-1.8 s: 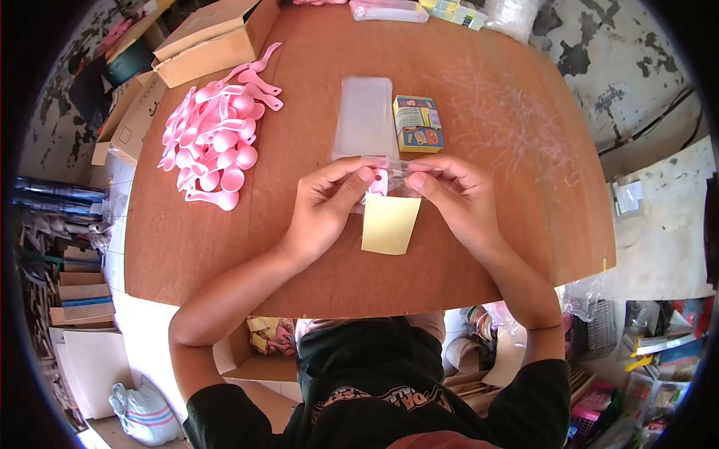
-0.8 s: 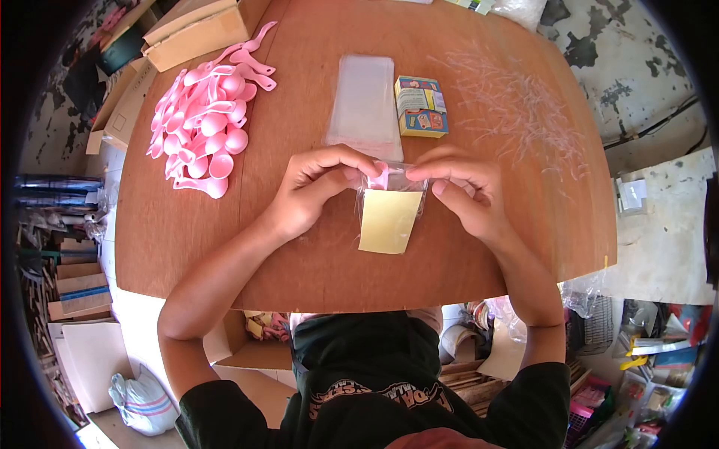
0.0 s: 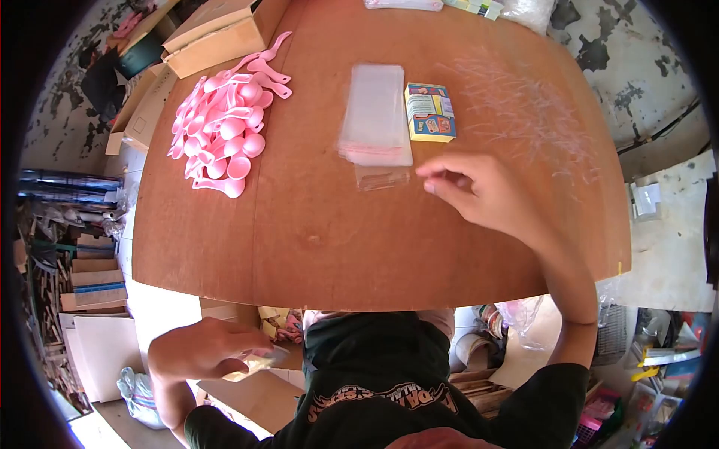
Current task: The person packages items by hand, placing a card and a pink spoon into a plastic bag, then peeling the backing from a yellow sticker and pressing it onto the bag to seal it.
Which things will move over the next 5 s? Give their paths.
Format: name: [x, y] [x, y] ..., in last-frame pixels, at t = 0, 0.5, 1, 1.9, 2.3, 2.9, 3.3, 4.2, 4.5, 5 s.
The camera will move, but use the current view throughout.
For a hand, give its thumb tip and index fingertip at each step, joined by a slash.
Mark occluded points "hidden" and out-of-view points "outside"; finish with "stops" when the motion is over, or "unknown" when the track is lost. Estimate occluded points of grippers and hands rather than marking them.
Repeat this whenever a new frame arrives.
clear plastic bag: [375, 113] [366, 113] [363, 182] [341, 164] [329, 153] [321, 148] [321, 156] [353, 160] [342, 147] [340, 162]
blue picture card with yellow back: [430, 110] [430, 110] [423, 111] [432, 156] [409, 173] [362, 173] [344, 163] [344, 148] [342, 147] [342, 164]
left hand: [250, 374]/[273, 351] [345, 202]/[347, 213] [370, 167]/[385, 164] [352, 155]/[351, 130] [342, 146]/[338, 123] [333, 141]/[330, 123] [344, 146]/[338, 125] [348, 150]/[365, 148] [371, 172]/[385, 165] [327, 142]/[352, 138]
right hand: [431, 186]/[426, 175] [388, 155]/[385, 149] [437, 142]/[434, 126] [476, 161]/[472, 160] [437, 192]/[436, 173] [390, 194]/[392, 185] [376, 179]/[379, 171] [385, 178]/[387, 154] [381, 177]/[384, 152] [380, 186]/[370, 181]

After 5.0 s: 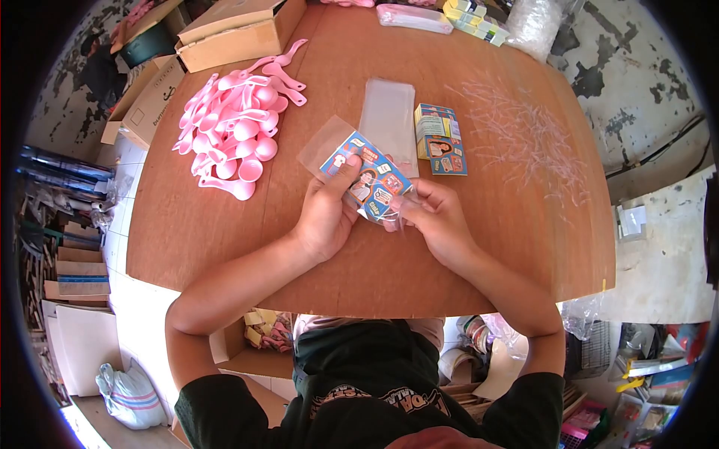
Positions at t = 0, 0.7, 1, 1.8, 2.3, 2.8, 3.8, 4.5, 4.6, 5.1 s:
clear plastic bag: [359, 174] [367, 178] [369, 184] [361, 193] [355, 192] [351, 191] [372, 202] [429, 211] [417, 243] [388, 251]
blue picture card with yellow back: [366, 176] [362, 172] [361, 170] [348, 158] [347, 159] [338, 155] [355, 176] [425, 237] [408, 283] [368, 280]
pink plastic spoon: [288, 92] [288, 92] [288, 92] [288, 92] [292, 83] [424, 142] [387, 214] [431, 220] [414, 257] [387, 252]
left hand: [350, 154]/[372, 152] [363, 165]/[380, 165] [372, 173]/[388, 170] [351, 154]/[371, 152] [358, 158]/[379, 160] [348, 140]/[362, 144] [353, 158]/[386, 164] [341, 166]/[380, 144] [336, 169]/[406, 170] [401, 218]/[414, 191]
right hand: [395, 200]/[385, 194] [396, 202]/[389, 197] [397, 201]/[391, 200] [313, 97]/[315, 88] [312, 91]/[315, 85] [455, 147]/[456, 139] [409, 241]/[409, 238] [461, 186]/[456, 175] [438, 184]/[441, 191] [415, 193]/[419, 185]

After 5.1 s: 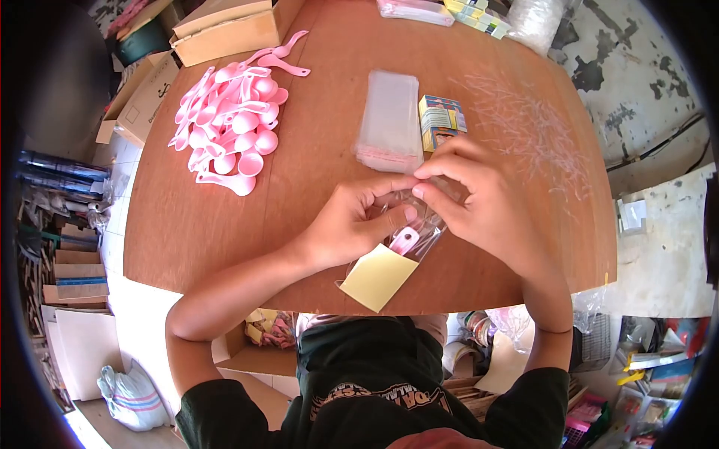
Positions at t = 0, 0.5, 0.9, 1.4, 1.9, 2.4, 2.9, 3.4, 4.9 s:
clear plastic bag: [399, 247] [389, 265] [401, 223] [398, 203] [442, 124] [415, 192] [416, 198] [414, 215] [416, 213]
blue picture card with yellow back: [379, 277] [367, 293] [380, 263] [384, 243] [415, 127] [405, 213] [407, 227] [412, 231] [414, 226]
pink plastic spoon: [398, 248] [395, 260] [395, 227] [395, 210] [436, 128] [416, 189] [420, 196] [423, 198] [426, 191]
left hand: [412, 213]/[424, 184] [407, 238]/[423, 215] [399, 199]/[410, 163] [388, 178]/[396, 159] [391, 193]/[361, 116] [416, 213]/[413, 162] [399, 182]/[404, 164] [393, 177]/[396, 174] [408, 203]/[412, 165]
right hand: [428, 186]/[432, 178] [429, 208]/[434, 200] [571, 129]/[558, 120] [549, 118]/[544, 99] [495, 106]/[493, 95] [438, 136]/[433, 136] [442, 177]/[431, 175] [446, 184]/[437, 173] [439, 214]/[442, 185]

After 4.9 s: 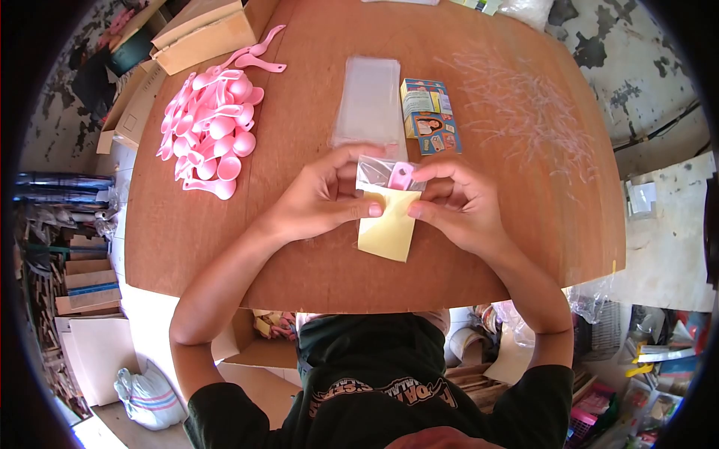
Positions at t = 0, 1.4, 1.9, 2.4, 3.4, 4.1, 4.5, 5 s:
clear plastic bag: [370, 106] [369, 107] [365, 107] [319, 137] [332, 146] [333, 150] [324, 147] [318, 152]
blue picture card with yellow back: [437, 134] [437, 134] [437, 134] [435, 133] [431, 133] [415, 210] [400, 184] [367, 180]
left hand: [379, 199]/[384, 157] [304, 142]/[321, 126] [315, 155]/[340, 139] [328, 140]/[356, 125] [330, 141]/[340, 121] [334, 143]/[346, 125] [324, 135]/[340, 118] [323, 138]/[337, 121]
right hand: [414, 209]/[415, 177] [378, 130]/[373, 129] [387, 73]/[388, 73] [373, 176]/[364, 165] [450, 158]/[448, 151] [440, 216]/[444, 191] [404, 210]/[406, 205] [369, 210]/[373, 206]

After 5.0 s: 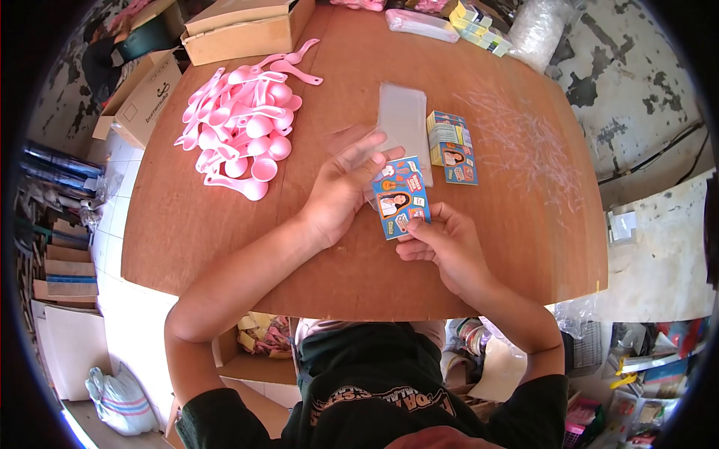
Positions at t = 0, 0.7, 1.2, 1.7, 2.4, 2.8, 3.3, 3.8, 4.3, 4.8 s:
clear plastic bag: [362, 166] [374, 167] [364, 157] [371, 158] [363, 150] [359, 155] [382, 169] [391, 193] [370, 201] [368, 200]
blue picture card with yellow back: [401, 198] [381, 166] [366, 161] [374, 171] [366, 164] [363, 163] [388, 176] [378, 177] [363, 168] [363, 167]
left hand: [381, 153]/[384, 140] [391, 164]/[403, 164] [372, 146]/[398, 151] [383, 150]/[405, 151] [374, 149]/[391, 151] [366, 146]/[390, 151] [392, 164]/[411, 160] [397, 174]/[410, 162] [376, 151]/[389, 149] [376, 151]/[388, 147]
right hand: [412, 222]/[411, 220] [407, 195]/[402, 185] [411, 196]/[406, 190] [414, 198]/[406, 195] [429, 191]/[421, 209] [408, 201]/[402, 190] [412, 195]/[401, 199] [408, 207]/[414, 196] [341, 87]/[341, 82] [333, 77]/[343, 74]

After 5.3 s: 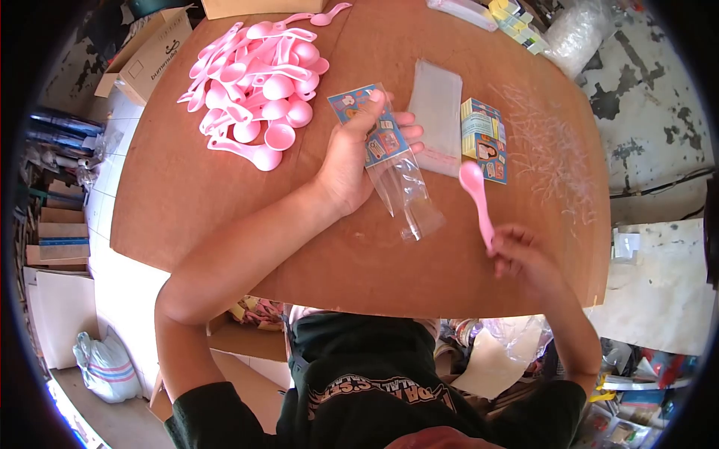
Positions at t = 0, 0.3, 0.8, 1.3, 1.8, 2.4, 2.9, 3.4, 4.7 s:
clear plastic bag: [389, 163] [392, 163] [408, 181] [525, 126] [454, 183] [476, 218] [451, 246] [440, 261] [456, 212]
blue picture card with yellow back: [368, 126] [372, 127] [388, 142] [480, 85] [426, 210] [459, 251] [425, 284] [414, 294] [433, 255]
pink plastic spoon: [480, 204] [450, 252] [429, 199] [533, 106] [452, 197] [482, 215] [458, 247] [458, 247] [458, 218]
left hand: [374, 88]/[395, 101] [373, 90]/[395, 101] [404, 118]/[418, 121] [395, 109]/[420, 122] [417, 149]/[439, 116] [469, 207]/[487, 160] [463, 205]/[474, 177] [456, 241]/[474, 209] [461, 193]/[462, 149]
right hand: [499, 241]/[493, 238] [480, 281]/[469, 277] [459, 238]/[445, 216] [597, 157]/[583, 141] [516, 126]/[507, 126] [519, 186]/[511, 192] [504, 189]/[509, 188] [487, 213]/[494, 208] [542, 90]/[536, 79]

